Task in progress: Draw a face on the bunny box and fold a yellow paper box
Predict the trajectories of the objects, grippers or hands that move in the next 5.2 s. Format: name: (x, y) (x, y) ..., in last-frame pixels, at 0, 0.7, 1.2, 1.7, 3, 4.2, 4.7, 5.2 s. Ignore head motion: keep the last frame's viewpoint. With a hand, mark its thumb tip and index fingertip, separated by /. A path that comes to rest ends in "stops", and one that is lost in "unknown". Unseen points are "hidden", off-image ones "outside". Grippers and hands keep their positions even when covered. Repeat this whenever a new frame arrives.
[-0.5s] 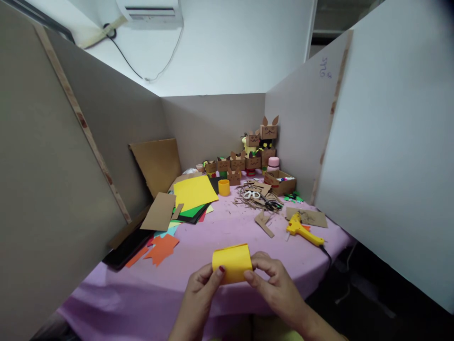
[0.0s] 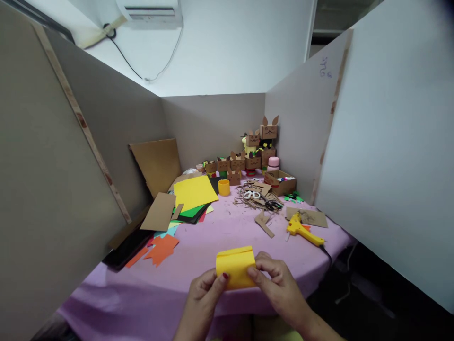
yellow paper tube: (236, 267) (237, 271) (236, 270) (249, 261) (234, 254) (224, 201) stops
L-shaped cardboard scrap: (262, 224) (262, 224) (262, 224) (262, 224) (262, 224) hidden (262, 223) (255, 213)
left hand: (229, 273)/(238, 271) (232, 275)/(240, 274) (224, 270)/(234, 281) (224, 267)/(228, 281) (226, 250)/(240, 249) (223, 201)/(227, 202) (221, 208)/(226, 206) (219, 206)/(223, 205)
right hand: (248, 269)/(248, 285) (252, 265)/(247, 277) (251, 266)/(247, 275) (263, 249)/(260, 260) (248, 253)/(246, 261) (243, 202)/(241, 200) (271, 234)/(267, 234) (250, 200)/(246, 197)

